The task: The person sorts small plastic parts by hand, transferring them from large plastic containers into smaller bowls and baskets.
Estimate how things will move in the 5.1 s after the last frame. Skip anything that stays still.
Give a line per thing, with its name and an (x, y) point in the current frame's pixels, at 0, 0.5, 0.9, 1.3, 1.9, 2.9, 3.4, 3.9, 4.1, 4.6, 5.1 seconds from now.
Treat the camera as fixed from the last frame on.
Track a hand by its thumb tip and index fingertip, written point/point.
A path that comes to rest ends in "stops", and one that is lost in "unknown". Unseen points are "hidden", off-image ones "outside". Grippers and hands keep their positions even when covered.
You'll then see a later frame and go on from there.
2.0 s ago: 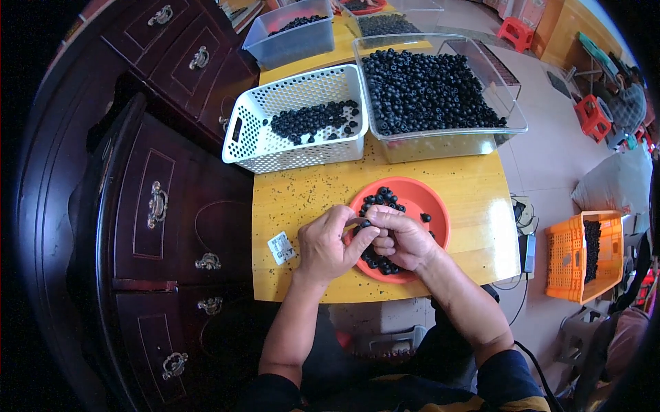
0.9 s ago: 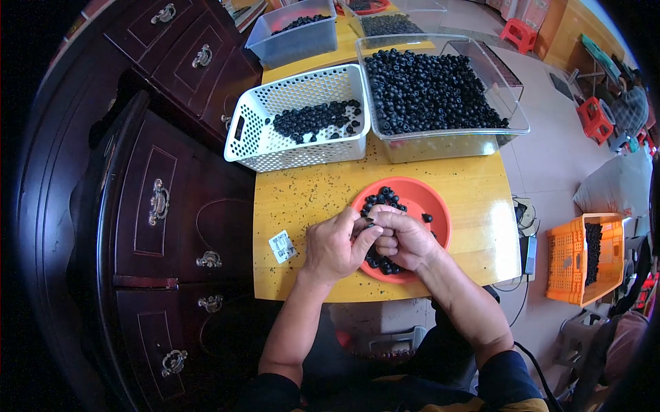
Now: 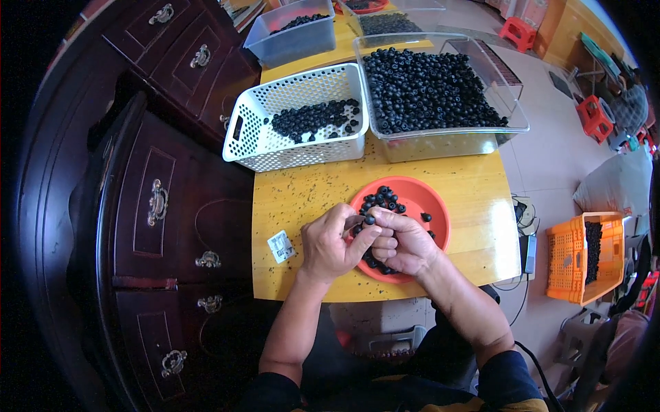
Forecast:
small blue-handled knife: (351, 224) (349, 226) (350, 226) (352, 225) (350, 229) (329, 207) hidden hidden hidden (341, 240) (342, 236)
small black plastic part: (369, 219) (365, 223) (367, 221) (367, 220) (368, 215) (342, 194) hidden hidden hidden hidden hidden
small black plastic part: hidden hidden hidden hidden hidden (389, 229) (391, 222) (370, 215) (361, 225) (369, 222) (372, 217)
left hand: (379, 227)/(353, 222) (379, 226)/(354, 221) (379, 224)/(354, 222) (379, 223)/(355, 223) (376, 222)/(361, 214) (351, 201)/(340, 197) (385, 231)/(378, 214) (374, 223)/(369, 207) (370, 231)/(369, 210) (368, 227)/(365, 219) (376, 229)/(360, 217)
right hand: (378, 210)/(378, 217) (373, 211)/(372, 218) (375, 211)/(377, 218) (375, 211)/(378, 220) (379, 207)/(380, 216) (386, 196)/(373, 203) (405, 182)/(374, 190) (383, 198)/(365, 201) (367, 218)/(361, 215) (375, 208)/(367, 214) (382, 205)/(371, 211)

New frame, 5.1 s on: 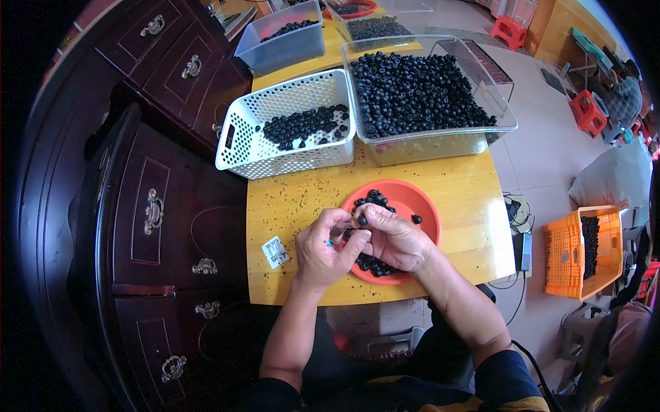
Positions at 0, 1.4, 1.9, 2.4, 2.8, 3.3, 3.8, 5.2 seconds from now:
small blue-handled knife: (333, 240) (348, 229) (348, 228) hidden hidden hidden hidden (324, 356)
left hand: (366, 232)/(350, 221) (372, 231)/(350, 226) (373, 231)/(350, 226) (374, 229)/(359, 230) (371, 230)/(347, 230) (370, 227)/(350, 228) (366, 237)/(353, 238) (328, 330)/(326, 333)
right hand: (372, 208)/(360, 215) (366, 213)/(363, 219) (364, 214)/(362, 219) (369, 211)/(369, 219) (371, 204)/(369, 213) (367, 210)/(365, 219) (366, 218)/(365, 229) (373, 260)/(379, 243)

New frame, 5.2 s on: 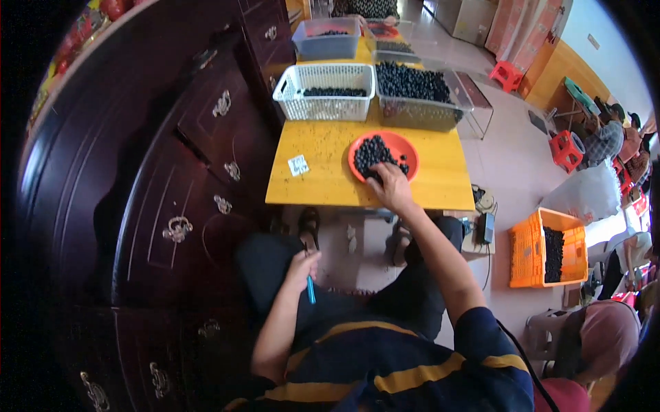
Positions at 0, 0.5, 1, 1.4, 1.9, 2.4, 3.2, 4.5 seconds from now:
handful of black plastic parts: hidden hidden (382, 167) (384, 164) (383, 158) (383, 155) (400, 163) (396, 153)
right hand: (370, 181)/(375, 171) (368, 168)/(381, 152) (379, 163)/(386, 155) (378, 162)/(385, 159) (375, 159)/(383, 156) (373, 150)/(382, 148) (402, 140)/(397, 143) (398, 131)/(390, 135)

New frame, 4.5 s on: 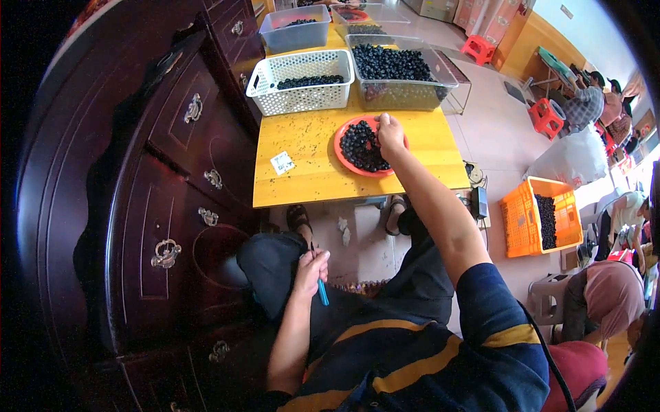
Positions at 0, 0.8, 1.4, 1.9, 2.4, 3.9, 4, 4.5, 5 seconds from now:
small blue-handled knife: (320, 282) (318, 283) (317, 281) (314, 283) (315, 283) (308, 258) (308, 257) (317, 276) (308, 254)
yellow wooden table: (356, 139) (356, 139) (356, 139) (356, 139) (358, 135) (365, 131) stops
handful of black plastic parts: (383, 136) (401, 151) (373, 219) (373, 215) (372, 208) (368, 215) (367, 215) (360, 250) (355, 224)
left hand: (327, 253)/(324, 256) (326, 253)/(322, 256) (322, 251)/(319, 255) (319, 252)/(315, 255) (321, 252)/(318, 256) (317, 226)/(311, 229) (317, 226)/(310, 230) (311, 240)/(315, 249) (328, 243)/(322, 240)
right hand: (382, 113)/(374, 118) (408, 124)/(399, 128) (377, 200)/(370, 201) (365, 195)/(367, 202) (368, 181)/(363, 198) (367, 191)/(356, 209) (367, 191)/(357, 211) (347, 228)/(345, 243) (354, 202)/(338, 203)

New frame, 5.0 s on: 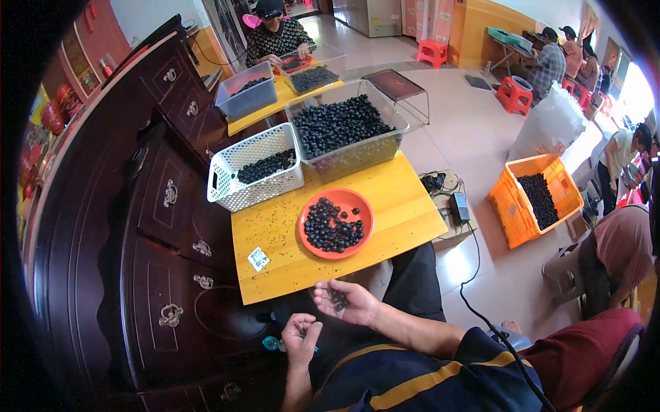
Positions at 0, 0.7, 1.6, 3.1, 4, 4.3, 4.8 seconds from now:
small blue-handled knife: (303, 336) hidden (308, 319) (314, 315) (319, 310) stops
handful of black plastic parts: (338, 300) (333, 308) (337, 318) hidden hidden hidden hidden
small black plastic part: hidden hidden (319, 302) (326, 301) (332, 299) stops
left hand: (318, 322)/(312, 322) (337, 319)/(332, 311) (319, 306)/(314, 300) (329, 304)/(321, 301) (340, 304)/(323, 300) (340, 306)/(321, 305) (341, 306)/(321, 307)
right hand: (332, 280)/(319, 286) (326, 291)/(315, 295) (322, 295)/(321, 308) (328, 291)/(331, 302) (333, 287)/(332, 301) (331, 292)/(333, 303) (331, 292)/(336, 304)

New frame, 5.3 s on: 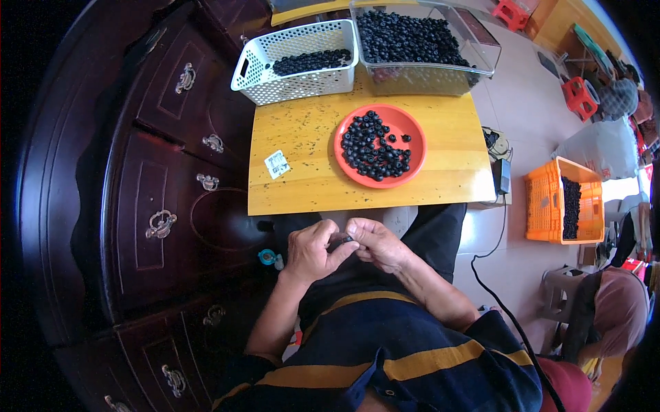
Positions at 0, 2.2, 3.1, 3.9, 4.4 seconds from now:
small blue-handled knife: (335, 240) (305, 257) hidden (332, 239) (336, 239)
left hand: (358, 243)/(333, 239) (363, 243)/(359, 225) (352, 233)/(353, 220) (356, 235)/(338, 227) (360, 241)/(336, 234)
right hand: (351, 224)/(352, 240) (367, 214)/(344, 214) (361, 221)/(355, 229) (362, 220)/(358, 229) (357, 224)/(358, 235)

